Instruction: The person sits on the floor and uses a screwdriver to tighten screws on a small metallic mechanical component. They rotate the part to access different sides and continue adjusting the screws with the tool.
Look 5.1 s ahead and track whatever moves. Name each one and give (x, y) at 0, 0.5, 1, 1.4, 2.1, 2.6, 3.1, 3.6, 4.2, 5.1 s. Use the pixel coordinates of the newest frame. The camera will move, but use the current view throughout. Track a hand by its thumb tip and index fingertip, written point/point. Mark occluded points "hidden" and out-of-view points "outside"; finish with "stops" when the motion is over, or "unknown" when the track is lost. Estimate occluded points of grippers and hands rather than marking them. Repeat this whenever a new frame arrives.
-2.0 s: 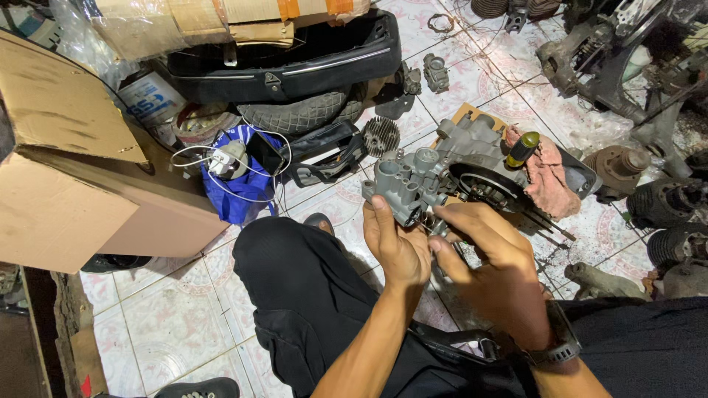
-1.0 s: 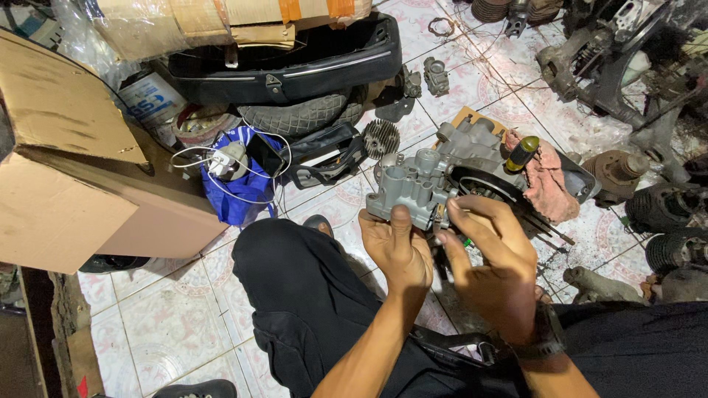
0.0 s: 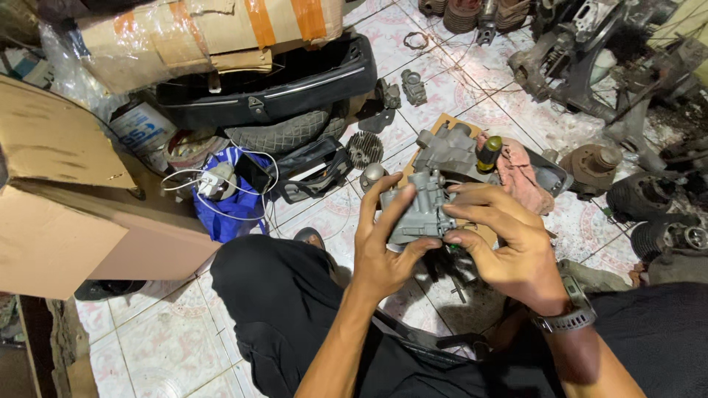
gray metal carburetor: (418, 210) (420, 219) (424, 220) (422, 226) (420, 231) (419, 233) (376, 213) (332, 208) (340, 208) (372, 223)
left hand: (435, 241)/(410, 188) (443, 251)/(433, 202) (446, 247)/(441, 209) (449, 249)/(442, 211) (445, 255)/(436, 218) (442, 255)/(434, 223) (399, 224)/(382, 198) (341, 212)/(322, 195) (351, 212)/(333, 195) (397, 238)/(378, 212)
right hand: (452, 229)/(447, 211) (457, 235)/(450, 225) (454, 237)/(451, 228) (454, 236)/(445, 229) (450, 240)/(447, 242) (453, 241)/(442, 241) (441, 213)/(433, 205) (428, 227)/(425, 222) (412, 239)/(419, 241) (436, 215)/(437, 203)

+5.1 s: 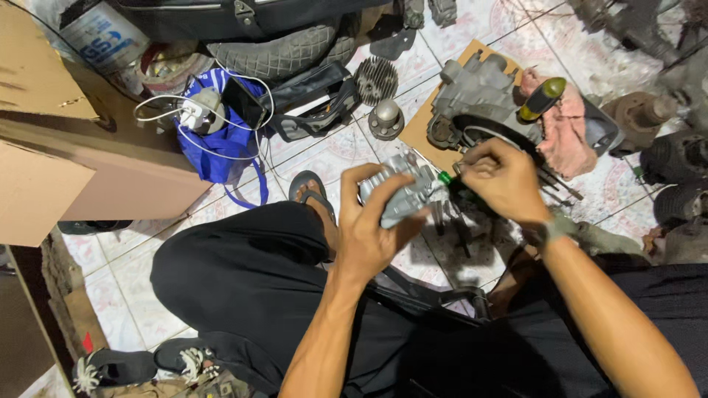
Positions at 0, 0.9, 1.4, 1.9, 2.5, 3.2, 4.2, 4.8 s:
gray metal carburetor: (397, 190) (446, 223) (442, 222) (442, 220) (444, 224) stops
small metal screw: (459, 168) (490, 236) (482, 233) (473, 228) (482, 234) stops
left hand: (428, 212)/(407, 177) (472, 241)/(463, 209) (468, 242)/(459, 209) (470, 244)/(463, 212) (473, 249)/(466, 217) stops
right hand: (463, 173)/(466, 159) (491, 238)/(489, 235) (493, 234)/(481, 232) (484, 234)/(476, 232) (488, 241)/(484, 237) (485, 243)/(483, 235) stops

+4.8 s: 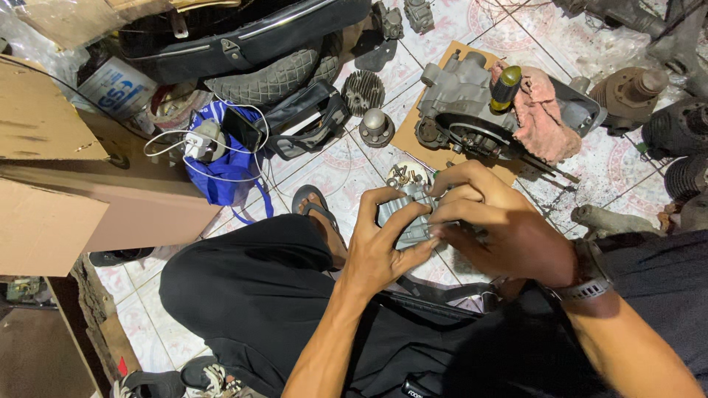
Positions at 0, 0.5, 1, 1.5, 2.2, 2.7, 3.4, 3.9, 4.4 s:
right hand: (434, 229)/(435, 225) (435, 230)/(426, 211) (440, 230)/(427, 214) (438, 233)/(433, 222) (436, 230)/(432, 222) (438, 226)/(432, 220) (439, 223)/(432, 219) (433, 229)/(427, 217) (431, 231)/(426, 216)

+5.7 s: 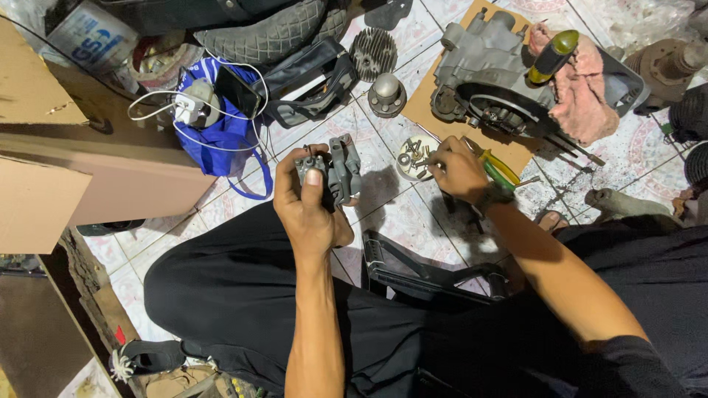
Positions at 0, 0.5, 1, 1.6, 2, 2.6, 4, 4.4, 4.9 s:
gray metal carburetor: (332, 172) (330, 171) (336, 173) (341, 175) (351, 175) (396, 195) (443, 221) stops
small metal screw: hidden hidden hidden hidden hidden (452, 112) (453, 204) (454, 206) (456, 209)
left hand: (320, 171)/(314, 153) (319, 174)/(315, 156) (327, 175)/(324, 156) (332, 178)/(330, 158) (335, 179)/(333, 156) (372, 212)/(383, 179) (433, 227)/(442, 191) stops
right hand: (432, 170)/(431, 165) (425, 163)/(425, 161) (407, 150)/(408, 150) (404, 150)/(408, 152) (402, 155)/(403, 149) (461, 115)/(463, 99) (454, 217)/(451, 203) (457, 221)/(453, 208) (459, 228)/(449, 205)

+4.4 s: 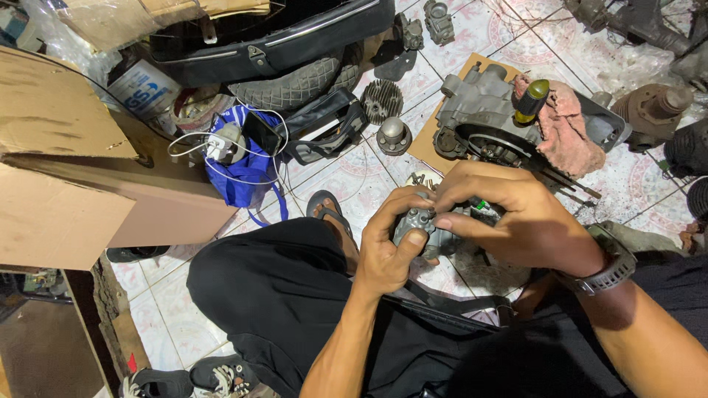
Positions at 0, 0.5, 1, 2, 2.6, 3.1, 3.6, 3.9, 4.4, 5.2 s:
gray metal carburetor: (428, 229) (428, 230) (428, 231) (431, 231) (431, 232) (431, 233) (432, 233) (432, 232) (431, 232) (431, 210)
left hand: (421, 232)/(430, 205) (422, 233)/(432, 206) (422, 235)/(433, 208) (424, 235)/(436, 208) (425, 236)/(433, 209) (426, 235)/(434, 208) (427, 236)/(435, 209) (426, 236)/(435, 209) (423, 233)/(430, 207) (437, 219)/(425, 179)
right hand: (438, 225)/(435, 215) (440, 232)/(431, 213) (439, 232)/(434, 207) (441, 231)/(440, 213) (442, 234)/(438, 211) (441, 233)/(439, 216) (442, 233)/(441, 213) (442, 232)/(446, 218) (452, 226)/(435, 209) (449, 194)/(436, 172)

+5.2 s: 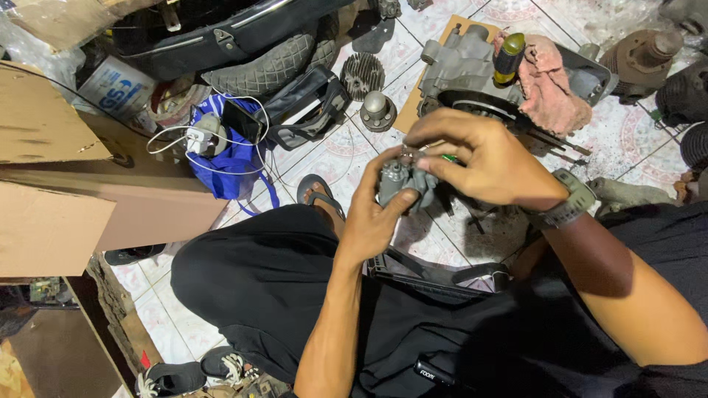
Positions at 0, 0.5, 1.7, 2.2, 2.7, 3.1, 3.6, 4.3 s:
gray metal carburetor: (407, 182) (314, 155) (408, 155) (413, 161) (396, 158) (394, 154) (400, 154) (430, 168)
yellow and black screwdriver: (508, 60) (508, 60) outside (687, 122) (560, 169) (543, 191) (533, 198) (521, 135)
left hand: (413, 191)/(400, 150) (317, 168)/(296, 142) (422, 174)/(393, 132) (431, 187)/(399, 145) (419, 180)/(383, 151) (416, 171)/(379, 150) (416, 177)/(384, 150) (444, 189)/(423, 146)
right hand: (422, 163)/(407, 141) (570, 46)/(551, 58) outside outside (573, 182)/(573, 147) (523, 211)/(562, 169) (508, 220)/(545, 172) (468, 179)/(471, 129)

